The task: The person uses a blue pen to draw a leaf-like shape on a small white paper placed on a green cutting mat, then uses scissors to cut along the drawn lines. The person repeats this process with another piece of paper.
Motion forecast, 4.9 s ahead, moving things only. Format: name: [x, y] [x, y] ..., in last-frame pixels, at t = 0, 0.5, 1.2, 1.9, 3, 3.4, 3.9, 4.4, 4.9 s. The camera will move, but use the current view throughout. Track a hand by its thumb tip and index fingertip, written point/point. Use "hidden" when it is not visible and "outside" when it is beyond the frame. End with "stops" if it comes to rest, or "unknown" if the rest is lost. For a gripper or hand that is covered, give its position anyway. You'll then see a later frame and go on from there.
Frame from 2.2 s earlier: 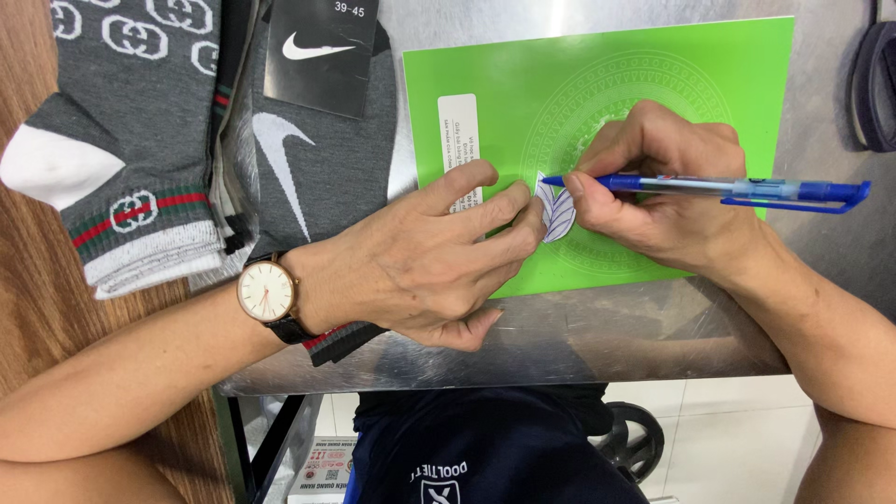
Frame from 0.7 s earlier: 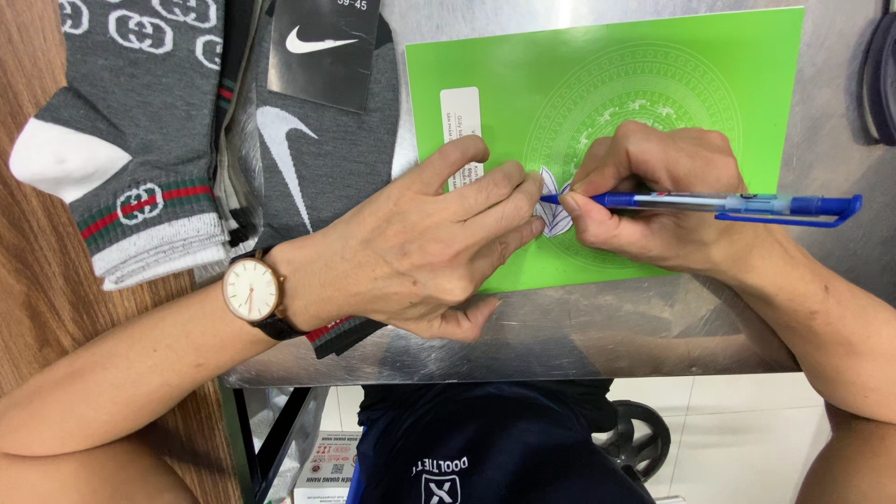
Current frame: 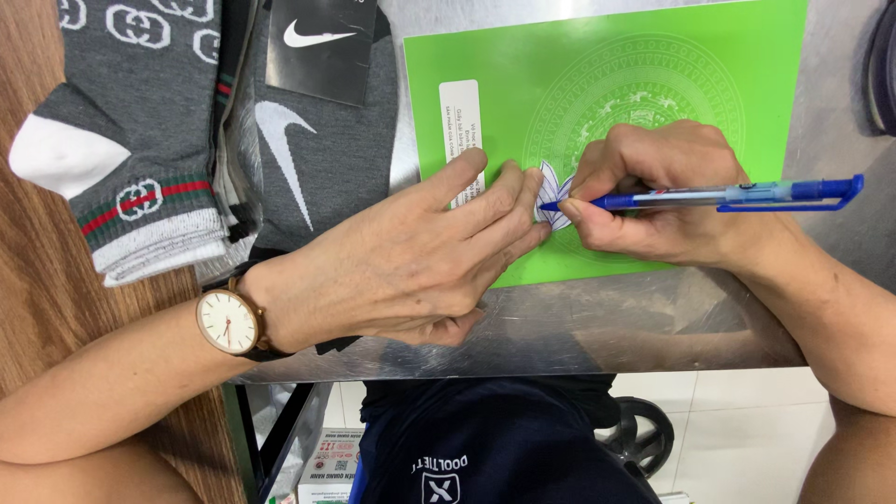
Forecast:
blue ballpoint pen: [701, 197] [709, 192] [759, 169] [723, 221] [728, 210] [730, 206] [736, 180] [676, 130] [745, 296]
leaf-shaped paper cutout: [554, 199] [555, 196] [559, 197] [557, 194] [559, 194] [559, 200] [559, 199] [557, 207] [583, 173]
left hand: [478, 315]/[535, 208] [476, 312]/[543, 222] [475, 316]/[540, 200] [491, 315]/[526, 199] [487, 311]/[523, 199] [485, 310]/[530, 199] [496, 313]/[527, 204] [495, 315]/[533, 206] [519, 281]/[529, 169]
right hand: [565, 216]/[597, 203] [570, 223]/[598, 209] [601, 203]/[627, 188] [573, 234]/[601, 225] [578, 201]/[617, 193] [580, 190]/[616, 185] [636, 111]/[667, 96] [588, 195]/[617, 157] [613, 164]/[626, 163]

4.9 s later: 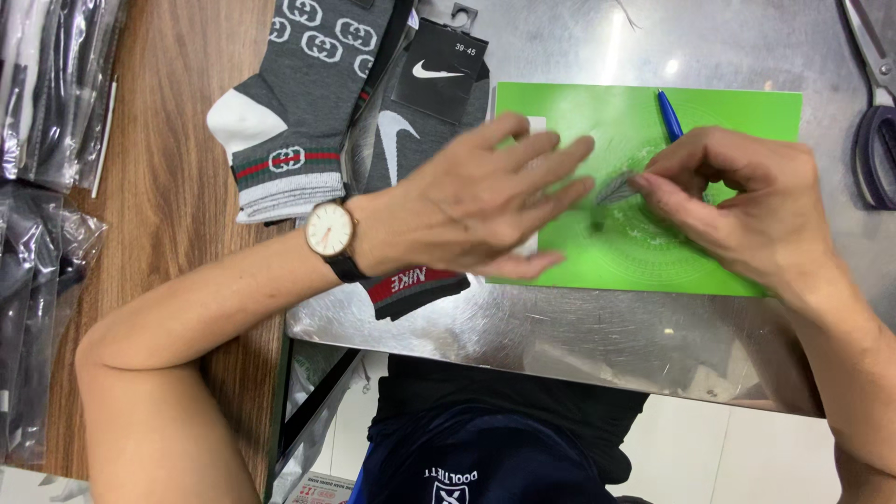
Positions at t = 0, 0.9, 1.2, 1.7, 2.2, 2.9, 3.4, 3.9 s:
leaf-shaped paper cutout: [619, 188] [561, 85] [513, 64] [488, 46] [487, 42] [486, 28] [569, 64] outside
gray Nike socks with red cuff: [417, 146] [417, 146] [417, 146] [417, 146] [417, 146] [417, 146] [443, 99] outside
left hand: [562, 261]/[580, 169] [471, 84]/[447, 65] [466, 86]/[441, 67] [469, 71]/[443, 67] [468, 76]/[445, 67] [462, 87]/[432, 72] [446, 127]/outside [236, 91]/[247, 50]
right hand: [642, 184]/[652, 185] [572, 69]/[579, 64] [523, 44]/[540, 52] [491, 24]/[508, 34] [503, 21]/[504, 21] outside outside outside

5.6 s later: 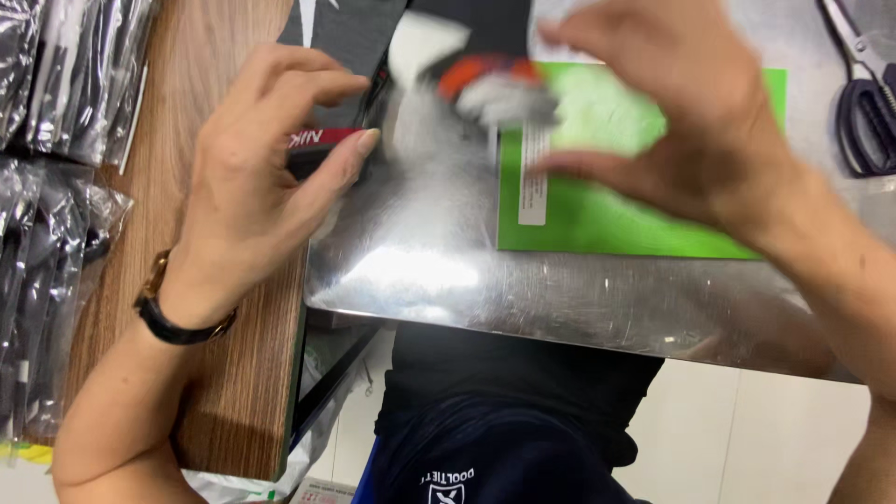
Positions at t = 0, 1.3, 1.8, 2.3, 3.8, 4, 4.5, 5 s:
gray Nike socks with red cuff: [343, 49] [327, 147] stops
black Nike socks with orange cuff: hidden [443, 153] [414, 164] stops
small white rectangular paper: hidden hidden hidden hidden [549, 135] [542, 145] stops
left hand: [369, 142]/[357, 101] [473, 232]/[455, 168] [481, 238]/[465, 173] [475, 243]/[462, 184] [529, 152]/[518, 149] [527, 152]/[528, 129] [534, 168]/[543, 131] [529, 162]/[539, 137]

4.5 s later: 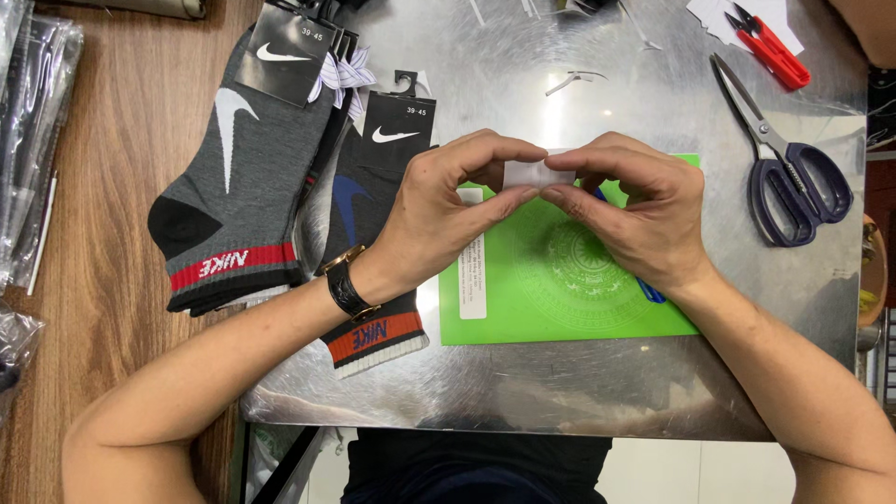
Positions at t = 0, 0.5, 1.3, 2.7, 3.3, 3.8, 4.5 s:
blue ballpoint pen: [616, 235] [616, 235] [616, 235] [616, 235] [616, 235] [619, 66] outside
small white rectangular paper: [538, 172] [539, 169] [543, 180] [549, 166] [537, 140] [522, 143] [526, 182]
left hand: [532, 195]/[546, 153] [527, 188]/[542, 161] [527, 175]/[532, 172] [532, 182]/[543, 171] [508, 138]/[515, 130] [514, 139]/[517, 126] [513, 168]/[516, 163]
right hand: [552, 197]/[555, 164] [553, 189]/[553, 164] [566, 167]/[559, 167] [556, 186]/[559, 183] [577, 190]/[580, 176] [591, 60]/[583, 35] [527, 209]/[535, 216]

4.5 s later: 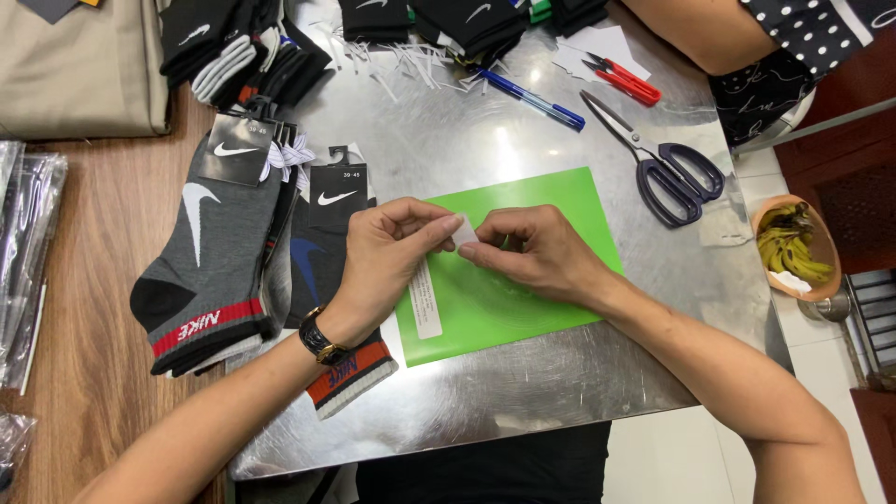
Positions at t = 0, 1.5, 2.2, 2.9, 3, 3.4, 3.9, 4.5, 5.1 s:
small white rectangular paper: [463, 232] [465, 205] [445, 170] [425, 67] [431, 69] [432, 80] [442, 84] stops
large scissors with navy handles: [645, 151] [645, 148] [740, 154] [484, 199] [482, 197] [471, 203] stops
left hand: [449, 223]/[454, 219] [457, 213]/[461, 208] [444, 190]/[452, 188] [419, 91]/[429, 90] [423, 96]/[433, 92] [425, 106]/[438, 101] [433, 109]/[442, 105] stops
right hand: [468, 255]/[477, 259] [667, 194]/[673, 164] [699, 197]/[745, 123] [506, 234]/[468, 181] [504, 237]/[465, 185] [490, 244]/[462, 192] [488, 245]/[469, 198] [486, 245]/[471, 200] [485, 245]/[473, 207]

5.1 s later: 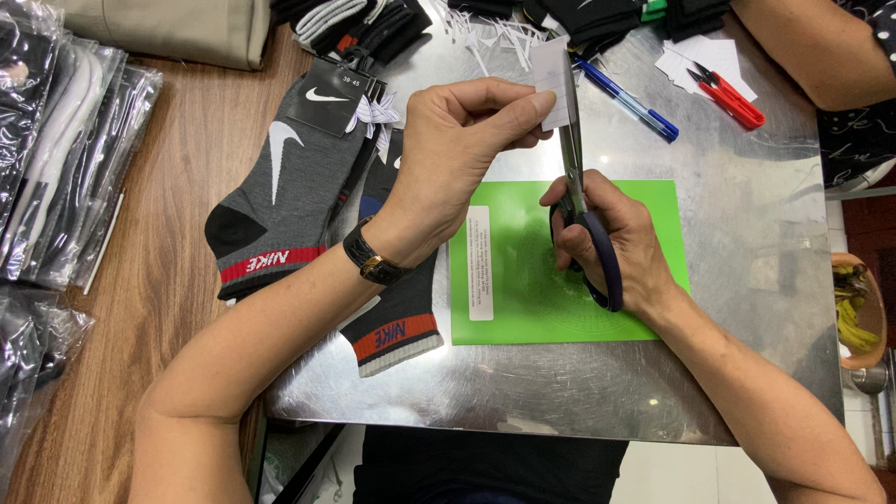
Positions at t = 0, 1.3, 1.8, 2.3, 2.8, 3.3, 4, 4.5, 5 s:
small white rectangular paper: [553, 84] [555, 102] [549, 84] [555, 84] [552, 84] [552, 83] [560, 109] [547, 92] [457, 162]
large scissors with navy handles: [575, 192] [576, 186] [584, 186] [578, 188] [576, 189] [574, 188] [577, 186] [610, 184] [631, 182]
left hand: [540, 105]/[548, 104] [545, 119]/[553, 120] [537, 109]/[544, 100] [543, 109]/[552, 103] [540, 110]/[550, 103] [537, 110]/[546, 101] [547, 131]/[554, 127] [536, 115]/[547, 109] [452, 166]/[439, 173]
right hand: [567, 239]/[547, 209] [567, 230]/[549, 203] [584, 226]/[545, 188] [567, 233]/[544, 194] [567, 231]/[547, 204] [564, 233]/[546, 207] [567, 229]/[548, 206] [618, 214]/[568, 178] [662, 205]/[589, 194]

